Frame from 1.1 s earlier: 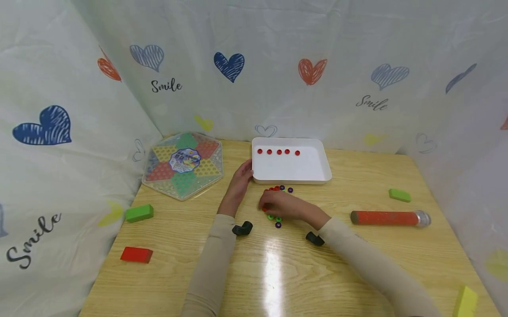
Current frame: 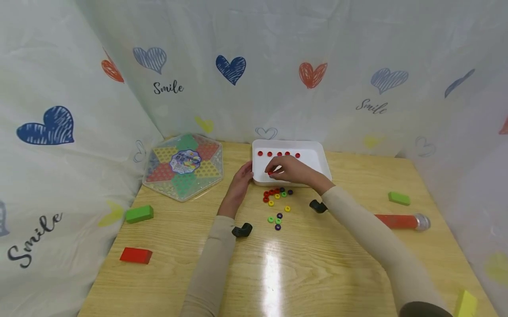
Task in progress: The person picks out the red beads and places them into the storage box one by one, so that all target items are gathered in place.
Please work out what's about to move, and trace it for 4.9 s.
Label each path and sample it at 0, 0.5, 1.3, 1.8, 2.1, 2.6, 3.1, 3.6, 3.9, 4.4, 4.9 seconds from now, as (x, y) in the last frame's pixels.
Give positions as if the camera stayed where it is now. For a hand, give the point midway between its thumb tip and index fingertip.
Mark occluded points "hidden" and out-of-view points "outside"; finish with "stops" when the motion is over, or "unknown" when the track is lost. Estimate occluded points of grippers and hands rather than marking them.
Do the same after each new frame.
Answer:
red bead: (271, 173) (261, 156) (265, 157) stops
red bead: (266, 200) (266, 200) (266, 200) (266, 200) (266, 200) (266, 200) (265, 200) (270, 193) (274, 189) (282, 168) (279, 157)
right hand: (266, 176) (260, 160) (261, 160) (263, 159) (266, 163) (264, 189) (261, 204) (261, 207) (269, 192) (278, 171) (274, 159)

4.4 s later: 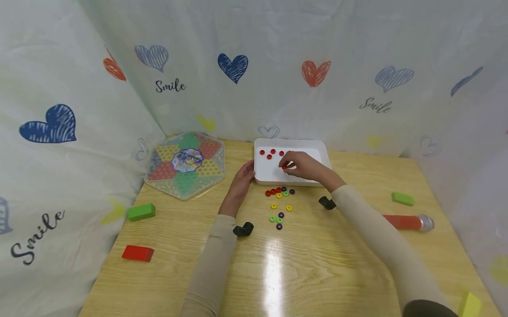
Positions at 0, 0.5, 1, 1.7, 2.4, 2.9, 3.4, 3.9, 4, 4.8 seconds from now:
red bead: (284, 167) (281, 156) (278, 156) stops
red bead: (268, 193) (268, 193) (268, 193) (268, 193) (268, 193) (269, 196) (269, 197) (281, 177) (283, 170) (287, 152)
right hand: (280, 170) (276, 158) (273, 160) (272, 163) (267, 194) (264, 201) (265, 200) (277, 179) (281, 172) (285, 155)

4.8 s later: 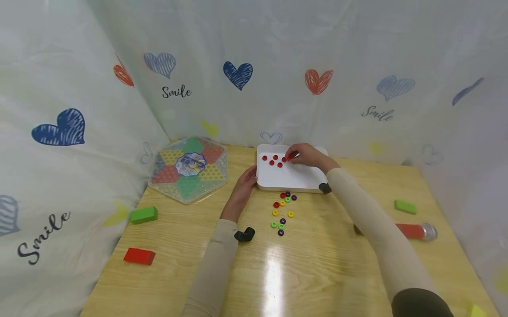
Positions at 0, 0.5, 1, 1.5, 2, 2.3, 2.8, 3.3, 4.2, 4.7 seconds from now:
red bead: (276, 204) (276, 204) (276, 204) (276, 204) (276, 204) (276, 204) (278, 204) (289, 182) (300, 153) (297, 160)
right hand: (287, 161) (286, 164) (287, 166) (288, 162) (280, 192) (274, 204) (271, 208) (286, 185) (297, 155) (294, 163)

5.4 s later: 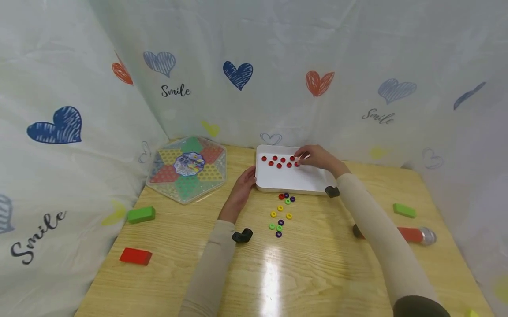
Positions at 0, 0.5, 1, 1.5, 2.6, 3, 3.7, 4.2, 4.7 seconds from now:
red bead: (281, 196) (281, 196) (281, 196) (278, 199) (276, 192) (286, 166) (274, 155) (265, 159) hidden
right hand: (295, 161) (292, 182) (281, 199) (274, 202) (272, 194) (283, 168) (270, 156) (264, 162) unknown

